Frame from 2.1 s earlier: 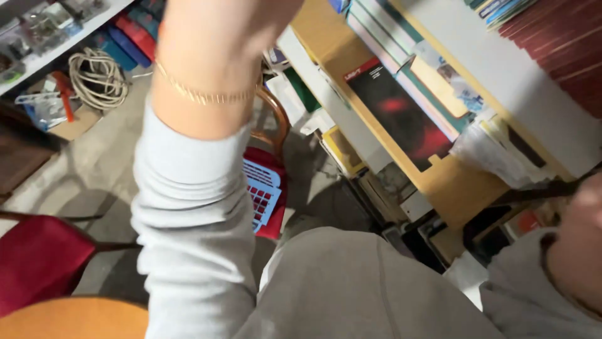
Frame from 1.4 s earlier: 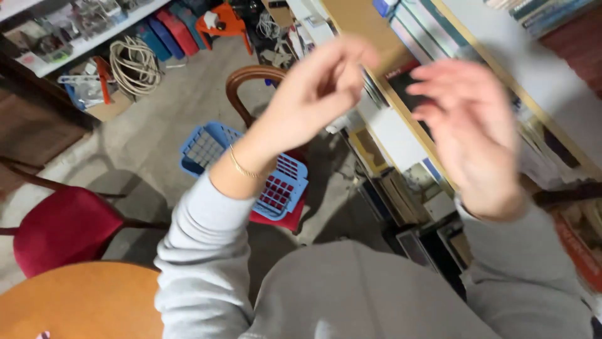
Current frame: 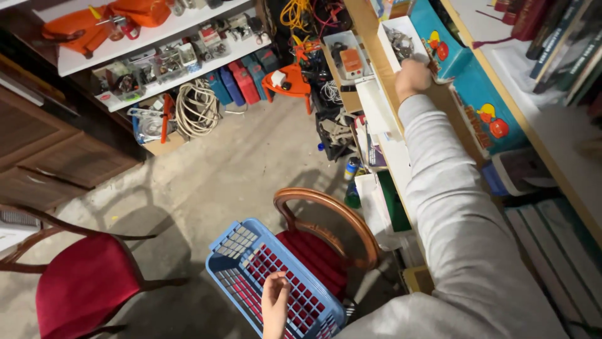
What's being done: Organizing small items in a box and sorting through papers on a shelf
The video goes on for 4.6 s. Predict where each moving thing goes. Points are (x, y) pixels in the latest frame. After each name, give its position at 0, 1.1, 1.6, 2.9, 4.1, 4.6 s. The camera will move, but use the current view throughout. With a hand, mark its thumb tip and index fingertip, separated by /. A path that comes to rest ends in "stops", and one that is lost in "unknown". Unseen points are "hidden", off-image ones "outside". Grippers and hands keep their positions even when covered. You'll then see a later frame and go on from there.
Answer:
white cardboard box: (403, 43) outside outside outside outside outside
left hand: (285, 281)/(286, 273) outside outside outside outside unknown
right hand: (398, 73)/(406, 71) outside outside outside outside outside

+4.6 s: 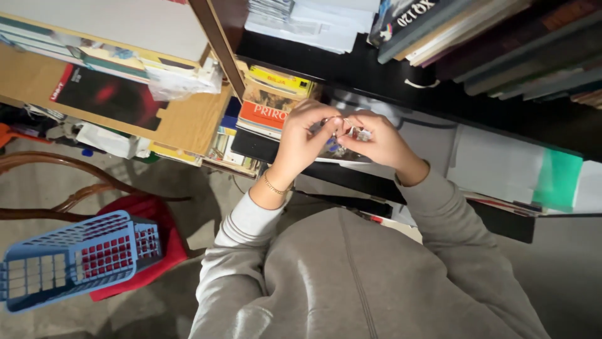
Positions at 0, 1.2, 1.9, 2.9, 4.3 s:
key bunch with blue tag: (339, 137) (284, 31) (298, 46) stops
left hand: (339, 118)/(343, 119) (280, 54)/(282, 36) (328, 134)/(328, 130) (354, 147)/(347, 124) (334, 121)/(333, 121)
right hand: (336, 142)/(339, 133) (311, 41)/(312, 34) (345, 143)/(342, 135) (358, 131)/(361, 124) (352, 131)/(359, 125)

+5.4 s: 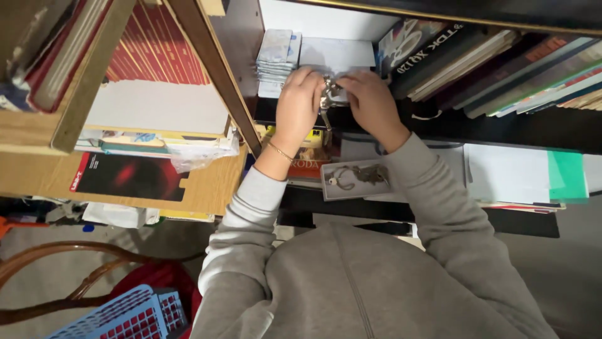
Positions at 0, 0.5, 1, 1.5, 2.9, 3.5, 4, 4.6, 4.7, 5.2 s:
silver key on ring: hidden hidden hidden hidden (367, 111) (358, 104) stops
small silver key: hidden hidden hidden hidden hidden hidden hidden (346, 172) (350, 170) (358, 167)
metal key with ring: hidden hidden hidden hidden hidden hidden hidden (362, 171) (363, 172) (378, 169)
left hand: (323, 84)/(322, 85) (312, 111)/(307, 102) (347, 166)/(338, 166) (347, 185)/(344, 178) (347, 163)/(349, 149) (339, 157)/(342, 148) (342, 182)/(344, 182) (342, 180)/(339, 176) (347, 177)/(344, 173) (357, 172)/(355, 171)
right hand: (348, 93)/(336, 84) (354, 115)/(345, 108) (376, 168)/(374, 165) (360, 178)/(365, 178) (382, 109)/(384, 106) (372, 113)/(372, 104) (364, 186)/(362, 181) (371, 178)/(375, 172) (373, 176)/(376, 175) (388, 169)/(389, 163)

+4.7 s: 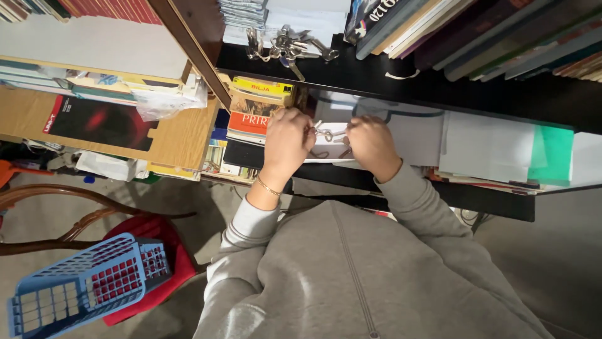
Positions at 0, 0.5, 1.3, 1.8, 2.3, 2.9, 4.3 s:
small silver key: (315, 126) (313, 119) (239, 87) (251, 20) hidden hidden hidden
metal key with ring: (337, 134) (342, 127) (310, 46) (307, 34) (312, 45) (312, 45) hidden
keys on cord loop: (332, 145) (332, 145) (332, 145) (332, 145) (332, 145) (321, 143) (370, 135)
left hand: (311, 134)/(308, 130) (312, 125)/(309, 124) (250, 80)/(248, 80) (250, 19)/(248, 18) (268, 53)/(270, 51) (298, 118)/(301, 116) (343, 139)/(341, 132)
right hand: (346, 139)/(350, 138) (352, 127)/(353, 121) (324, 44)/(327, 42) (310, 28)/(314, 22) (336, 70)/(332, 58) (331, 142)/(334, 140) (396, 123)/(397, 120)

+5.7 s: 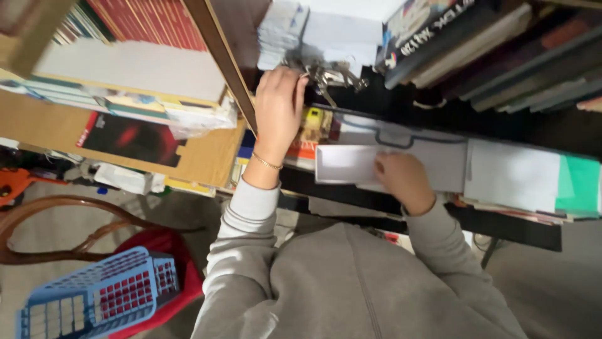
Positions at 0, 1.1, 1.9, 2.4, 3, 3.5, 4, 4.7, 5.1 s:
white cardboard box: (354, 165) (357, 167) (359, 165) (356, 159) (352, 145) (326, 143) stops
tiny keys on ring: hidden hidden hidden hidden (331, 159) (298, 167) (294, 165) (300, 164) (289, 172)
left hand: (307, 78)/(303, 79) (302, 67)/(306, 49) (335, 191)/(330, 135) (343, 198)/(314, 148) (342, 192)/(301, 145) (313, 190)/(270, 142) (307, 185)/(267, 144) stops
right hand: (378, 166)/(382, 169) (382, 157)/(380, 161) (386, 159)/(386, 161) (384, 152)/(382, 147) (338, 150)/(347, 145) (300, 157)/(297, 156) (304, 164)/(303, 164) (302, 156)/(300, 158) (289, 168)/(285, 166)

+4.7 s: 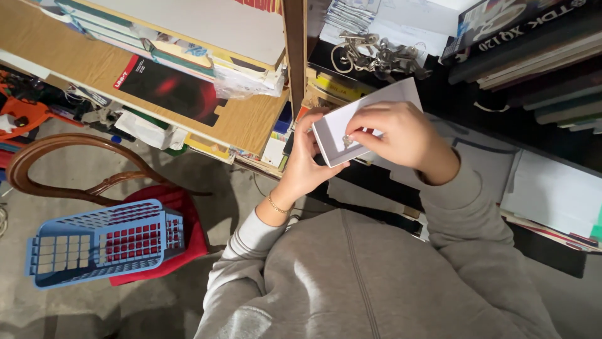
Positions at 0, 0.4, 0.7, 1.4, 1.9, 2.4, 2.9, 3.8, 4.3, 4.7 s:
white cardboard box: (367, 121) (366, 123) (365, 122) (362, 110) (363, 109) (356, 105) (335, 99) (346, 111) (346, 107) (350, 105)
large bunch of silver keys: (386, 56) (386, 56) (386, 56) (386, 56) (386, 56) (386, 56) (386, 56) (389, 54) (388, 47) (413, 43)
tiny keys on ring: (347, 140) (332, 147) (332, 142) (331, 131) (320, 129) (308, 127) (295, 125) (303, 124) (305, 120) (308, 117)
left hand: (347, 165)/(318, 117) (345, 165)/(317, 117) (344, 164)/(317, 115) (341, 154)/(314, 108) (339, 153)/(311, 103) (337, 149)/(306, 103) (315, 145)/(278, 95) (319, 146)/(296, 88) (324, 144)/(302, 91) (326, 139)/(309, 89)
right hand: (350, 133)/(349, 134) (334, 143)/(330, 140) (328, 132)/(321, 126) (336, 133)/(332, 122) (330, 127)/(323, 119) (327, 123)/(319, 122) (441, 61)/(449, 52) (388, 70)/(388, 68) (392, 52)/(395, 52) (426, 20)/(425, 20)

